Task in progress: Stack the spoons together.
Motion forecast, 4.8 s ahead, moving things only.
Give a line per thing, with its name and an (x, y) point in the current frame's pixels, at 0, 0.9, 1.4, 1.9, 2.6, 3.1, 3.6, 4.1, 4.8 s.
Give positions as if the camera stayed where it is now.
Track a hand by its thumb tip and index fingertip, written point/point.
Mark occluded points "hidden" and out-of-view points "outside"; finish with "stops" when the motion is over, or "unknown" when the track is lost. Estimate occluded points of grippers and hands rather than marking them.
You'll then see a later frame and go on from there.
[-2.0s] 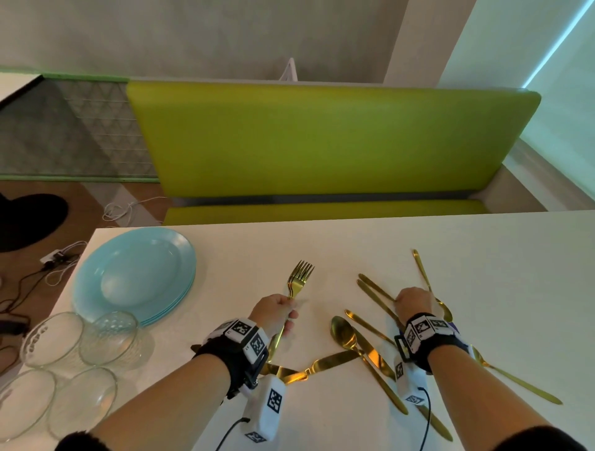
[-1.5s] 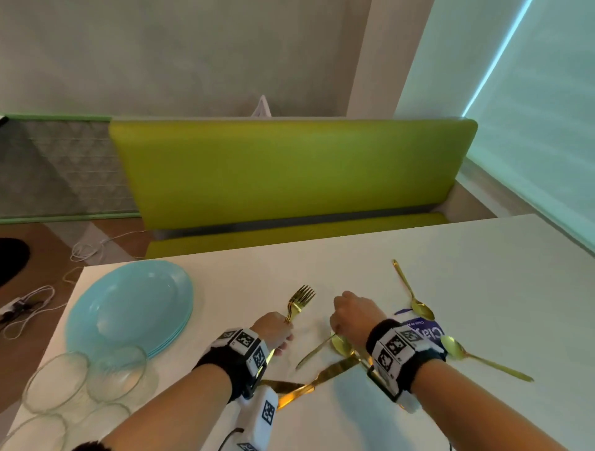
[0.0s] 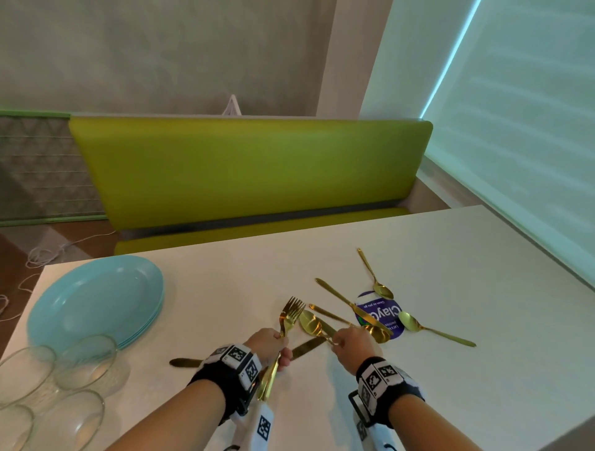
bunch of gold forks: (281, 342) (281, 332) (291, 330) (287, 328) (271, 319) (272, 306) (294, 339) (314, 335) (331, 324)
gold spoon: (330, 338) (321, 329) (300, 328) (295, 324) (277, 313) (277, 298) hidden hidden hidden
gold spoon: (349, 323) (349, 323) (349, 323) (349, 323) (344, 319) (317, 318) (311, 336) (326, 331) (339, 320)
left hand: (285, 340)/(287, 349) (290, 327)/(290, 330) (299, 322)/(304, 326) (301, 327)/(302, 330) (281, 313)/(282, 318) (278, 308)/(280, 305) (296, 348)/(307, 337) (322, 347)/(327, 341) (342, 329)/(342, 322)
right hand: (333, 339)/(331, 335) (320, 335)/(320, 340) (299, 335)/(301, 339) (294, 336)/(296, 339) (354, 316)/(351, 314) (324, 305)/(326, 303) (320, 349)/(319, 342) (331, 328)/(330, 324) (442, 333)/(432, 330)

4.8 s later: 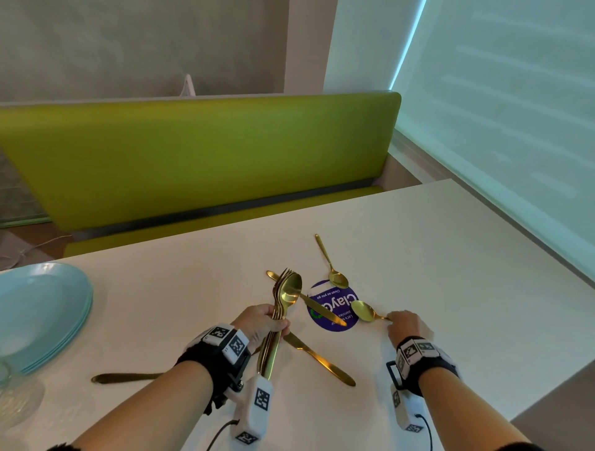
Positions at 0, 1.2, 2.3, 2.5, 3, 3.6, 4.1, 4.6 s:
bunch of gold forks: (274, 321) (282, 299) (229, 307) (224, 311) (193, 333) outside outside outside
gold spoon: (385, 318) (291, 294) (235, 302) (230, 306) (196, 331) hidden hidden hidden
gold spoon: (330, 263) (330, 263) (323, 256) (314, 256) (249, 334) outside outside hidden
left hand: (285, 326)/(286, 318) (293, 306)/(294, 295) (243, 310)/(243, 307) (237, 316)/(238, 312) (209, 336)/(209, 331) outside outside outside
right hand: (397, 320)/(389, 316) (293, 293)/(293, 301) (330, 264)/(331, 271) (322, 259)/(325, 266) (254, 318)/(254, 318) outside outside outside

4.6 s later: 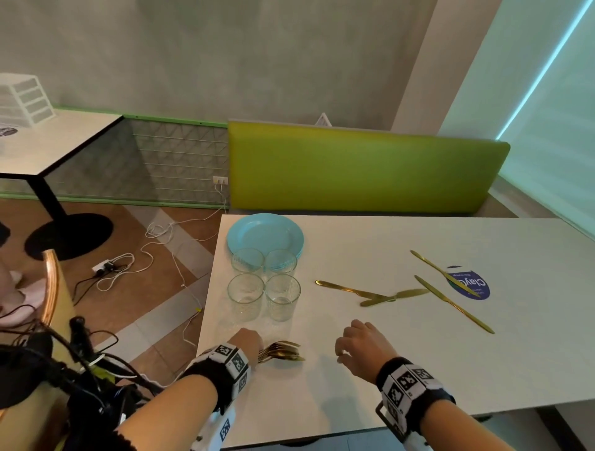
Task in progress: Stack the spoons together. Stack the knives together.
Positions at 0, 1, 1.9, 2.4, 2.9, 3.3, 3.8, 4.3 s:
gold knife: (395, 297) (395, 297) (395, 297) (398, 294) (391, 280) (385, 253) (386, 246) (387, 241)
gold knife: (453, 303) (453, 303) (453, 303) (451, 302) (452, 305) (441, 289) (402, 250) (388, 242)
left hand: (257, 362)/(255, 353) (262, 369)/(258, 336) (382, 302)/(373, 299) (378, 296)/(376, 297) (390, 293)/(383, 287) (380, 260)/(384, 263) (387, 248)/(389, 251) (383, 242)/(388, 247)
right hand: (343, 404)/(346, 379) (364, 361)/(360, 355) (444, 320)/(442, 316) (457, 303)/(455, 303) (463, 301)/(461, 302) (447, 289)/(449, 293) (404, 256)/(403, 256) (389, 251)/(390, 251)

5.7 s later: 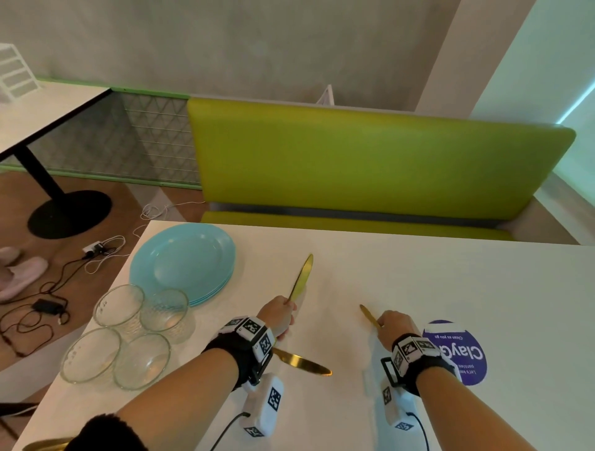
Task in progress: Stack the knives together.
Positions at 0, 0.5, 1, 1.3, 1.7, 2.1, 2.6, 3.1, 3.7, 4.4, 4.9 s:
gold knife: (292, 298) (273, 298) (270, 310) (258, 304) (246, 295) (233, 291) (213, 305) hidden hidden hidden hidden
gold knife: (281, 354) (281, 354) (281, 354) (281, 354) (281, 354) (281, 354) (260, 347) (260, 378) (289, 408) outside outside
gold knife: (295, 298) (275, 299) (271, 311) (260, 306) (247, 297) (234, 292) (212, 306) hidden hidden hidden hidden
gold knife: (381, 327) (324, 303) (290, 297) (274, 300) (257, 296) (241, 290) (221, 304) hidden hidden hidden hidden
left hand: (289, 301)/(296, 309) (271, 303)/(282, 304) (268, 321)/(281, 327) (255, 315)/(267, 317) (245, 306)/(258, 309) (238, 294)/(244, 299) (224, 304)/(229, 314) (205, 314)/(207, 328) (244, 359)/(250, 366) outside outside
right hand: (386, 325)/(380, 325) (325, 348)/(303, 340) (275, 328)/(274, 326) (264, 312)/(259, 314) (253, 304)/(248, 302) (274, 347)/(274, 335) (272, 348)/(276, 347) (252, 390)/(268, 376) (280, 401)/(276, 394) outside outside

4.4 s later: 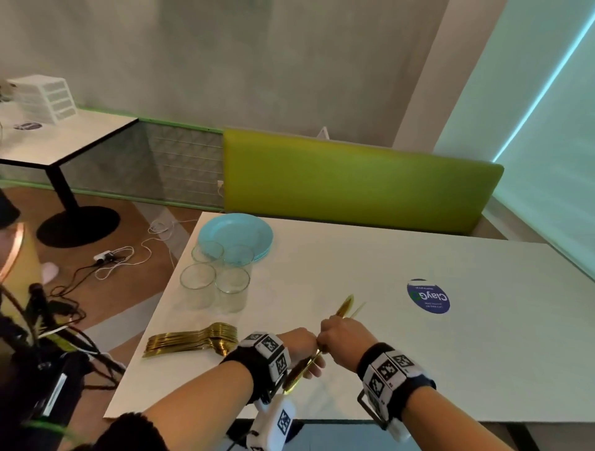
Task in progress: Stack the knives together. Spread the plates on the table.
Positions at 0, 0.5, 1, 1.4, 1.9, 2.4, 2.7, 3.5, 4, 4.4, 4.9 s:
gold knife: (329, 338) (278, 348) hidden hidden hidden hidden hidden hidden hidden hidden hidden
stack of light blue plates: (235, 238) (235, 238) (235, 238) (235, 238) (235, 238) (235, 238) (235, 238) (235, 238) (235, 238) (237, 239) (242, 210)
left hand: (314, 348)/(324, 357) (266, 371)/(273, 369) (192, 364)/(217, 355) (183, 357)/(189, 350) (174, 363)/(185, 358) (174, 365)/(179, 354) (187, 355)/(183, 347) (207, 205)/(211, 203) (192, 224)/(193, 213) (203, 244)/(201, 237) (209, 215)/(212, 202)
right hand: (332, 338)/(323, 340) (276, 350)/(270, 350) (242, 349)/(244, 346) (256, 345)/(257, 344) (260, 352)/(263, 349) (254, 352)/(257, 350) (252, 342)/(256, 339) (281, 244)/(283, 245) (267, 242)/(274, 240) (262, 248)/(272, 246) (269, 222)/(280, 215)

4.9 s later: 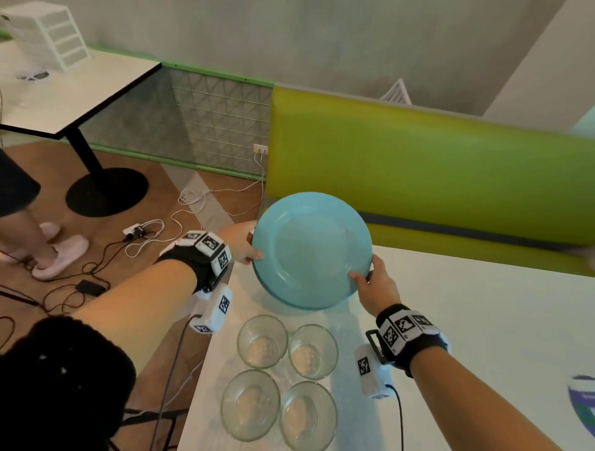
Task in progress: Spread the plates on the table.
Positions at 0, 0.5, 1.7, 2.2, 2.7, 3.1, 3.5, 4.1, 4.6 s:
stack of light blue plates: (311, 249) (380, 267) outside (443, 433) (415, 440) (421, 441) (443, 444) outside outside
left hand: (261, 258)/(264, 228) (303, 260)/(303, 240) (435, 409)/(399, 389) (382, 379)/(354, 360) (353, 375)/(333, 359) (359, 373)/(347, 361) (381, 375)/(366, 363) outside/(490, 429) outside
right hand: (354, 273)/(367, 255) (447, 308)/(461, 284) outside outside outside outside outside outside outside

